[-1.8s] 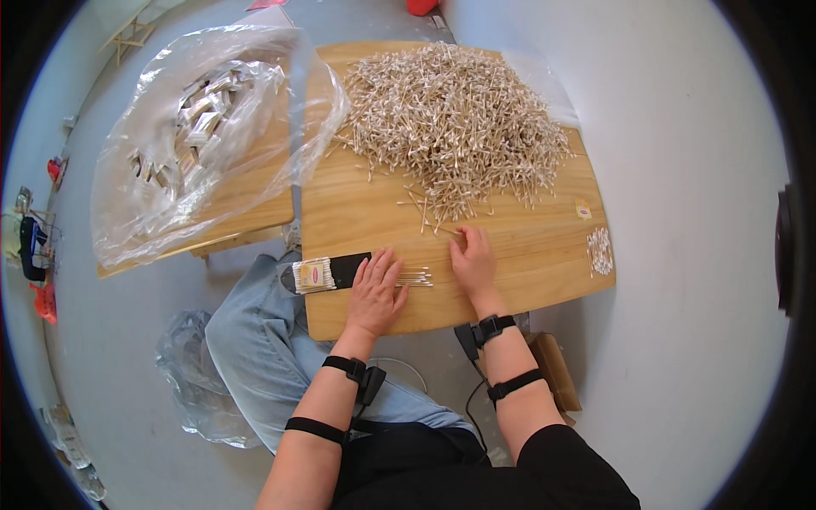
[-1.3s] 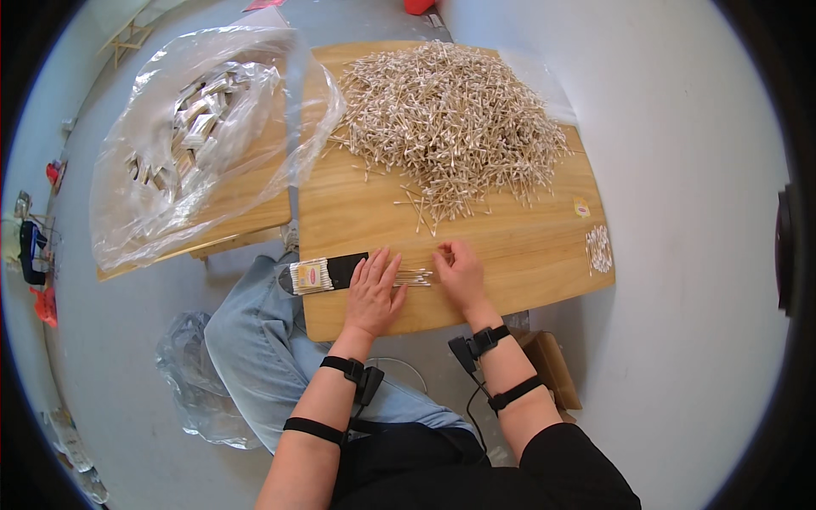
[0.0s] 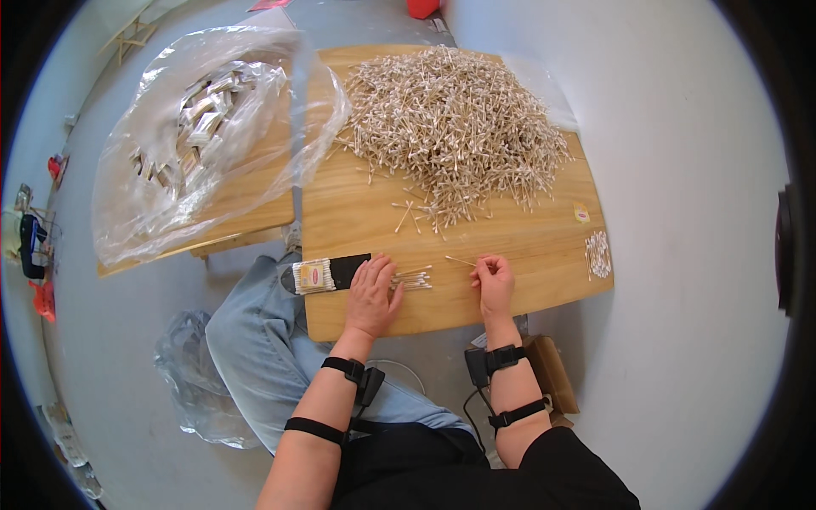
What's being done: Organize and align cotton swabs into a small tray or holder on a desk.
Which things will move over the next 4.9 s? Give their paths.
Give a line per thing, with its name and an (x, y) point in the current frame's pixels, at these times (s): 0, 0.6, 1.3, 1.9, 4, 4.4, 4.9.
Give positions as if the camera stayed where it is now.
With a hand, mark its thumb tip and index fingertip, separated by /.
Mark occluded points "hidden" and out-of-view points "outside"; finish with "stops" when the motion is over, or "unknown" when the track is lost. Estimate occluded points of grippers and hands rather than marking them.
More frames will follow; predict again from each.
right hand: (481, 257)/(482, 259) (437, 260)/(438, 262) (428, 256)/(431, 255) (444, 240)/(447, 237) (437, 286)/(427, 282) (438, 286)/(428, 278) (437, 286)/(426, 275)

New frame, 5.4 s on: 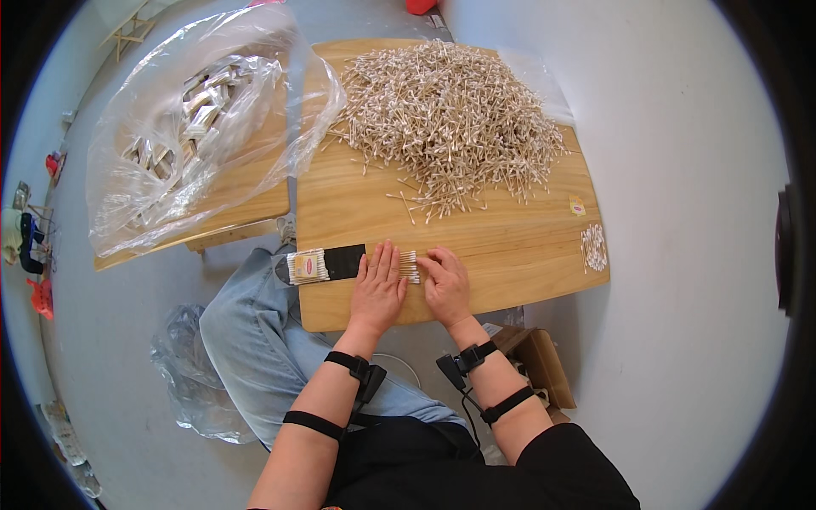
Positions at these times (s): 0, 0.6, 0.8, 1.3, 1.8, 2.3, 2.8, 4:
small row of cotton swabs: (407, 265) (406, 262) (405, 261) (383, 261) (361, 260) (345, 260) (345, 261) hidden
right hand: (429, 274)/(422, 262) (412, 281)/(414, 247) (409, 280)/(410, 247) (406, 279)/(409, 245) (371, 273)/(376, 239) (349, 275)/(352, 242) (357, 277)/(364, 236) (325, 290)/(337, 247)

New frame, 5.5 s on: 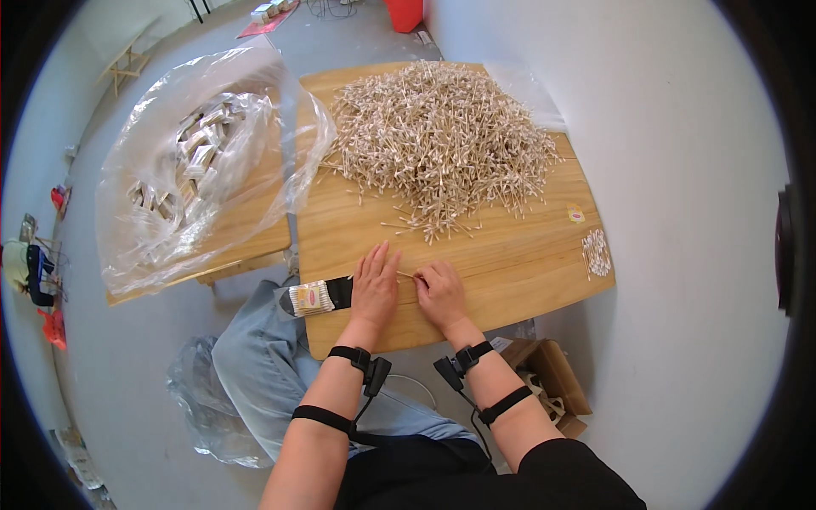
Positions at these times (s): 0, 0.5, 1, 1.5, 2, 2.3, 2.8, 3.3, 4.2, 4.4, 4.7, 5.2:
small row of cotton swabs: (404, 273) (395, 276) (378, 277) (394, 291) (406, 294) stops
left hand: (389, 274)/(393, 252) (358, 287)/(355, 271) (355, 279)/(358, 272) (378, 282)/(383, 275) (397, 304)/(394, 285) (401, 312)/(396, 286) (401, 305)/(394, 286) (400, 300)/(391, 279) (405, 301)/(398, 280) (405, 302)/(400, 285) (402, 302)/(396, 285) (399, 299)/(387, 273)
right hand: (417, 277)/(420, 276) (420, 274)/(421, 269) (393, 287)/(392, 277) (413, 286)/(410, 280) (413, 250)/(407, 235) (418, 254)/(416, 247) (410, 250)/(410, 242) (418, 264)/(417, 256) (444, 269)/(445, 260) (448, 274)/(448, 271) (448, 269)/(449, 267) (418, 272)/(417, 270)

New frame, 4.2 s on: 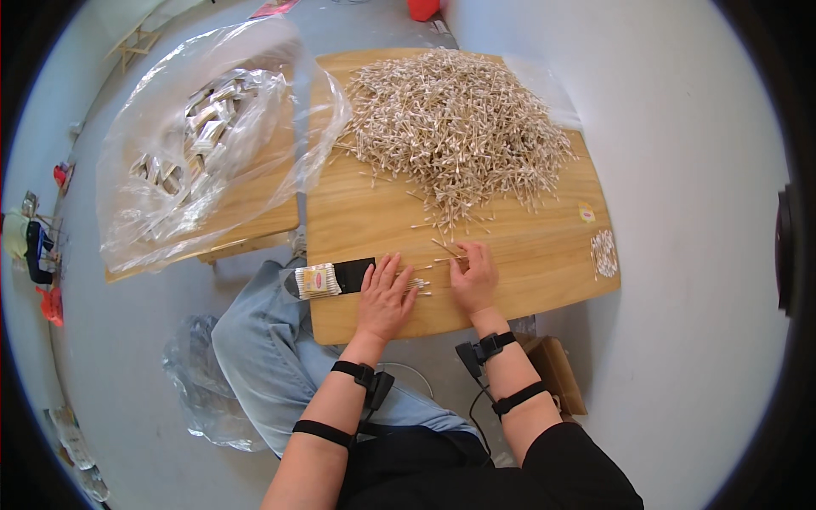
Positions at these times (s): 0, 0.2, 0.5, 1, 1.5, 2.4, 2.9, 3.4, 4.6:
left hand: (414, 289)/(409, 267) (414, 290)/(411, 272) (411, 290)/(406, 272) (409, 287)/(398, 259) (407, 288)/(402, 273) (400, 282)/(396, 268) (409, 271)/(409, 260) (408, 281)/(401, 261) (415, 288)/(400, 258)
right hand: (456, 259)/(458, 250) (459, 264)/(460, 261) (459, 259)/(461, 257) (429, 260)/(429, 258) (443, 245)/(449, 243) (460, 263)/(462, 263) (458, 259)/(462, 259) (450, 245)/(456, 242) (418, 296)/(431, 259)

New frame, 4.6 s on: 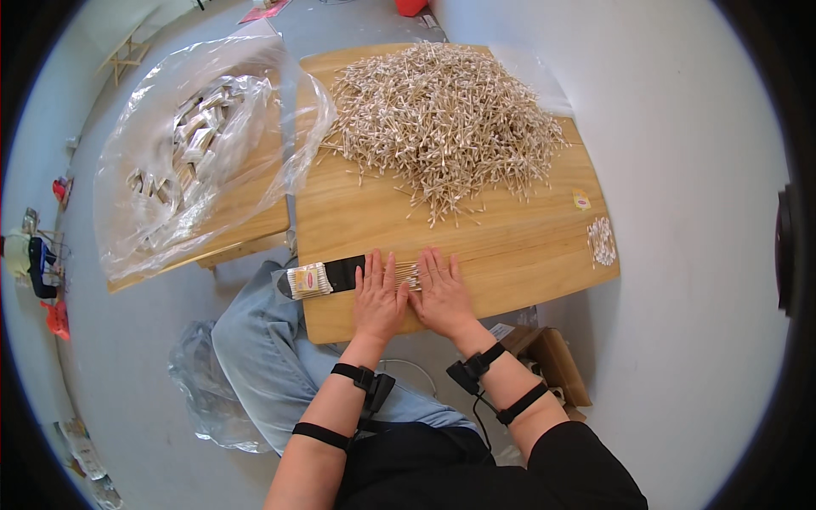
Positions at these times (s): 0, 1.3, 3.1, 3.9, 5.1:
small row of cotton swabs: (405, 274) (406, 272) (405, 274) (406, 273) (388, 272)
left hand: (407, 284)/(390, 254) (406, 290)/(394, 258) (406, 290)/(393, 258) (407, 289)/(394, 258) (298, 260)/(291, 251)
right hand: (411, 291)/(422, 254) (436, 284)/(424, 281) (427, 283)/(418, 271) (416, 284)/(413, 256) (399, 285)/(402, 252)

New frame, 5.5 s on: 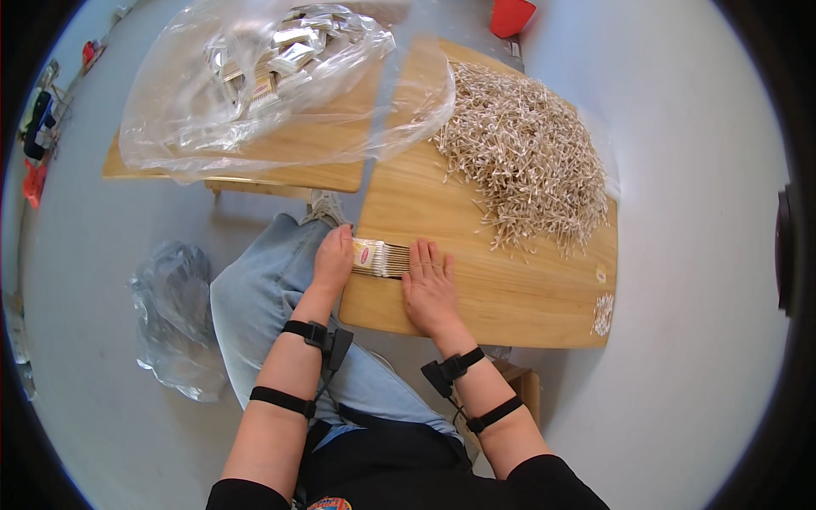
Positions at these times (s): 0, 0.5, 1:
right hand: (406, 275)/(418, 244) (388, 272)/(401, 241) (391, 280)/(416, 243)

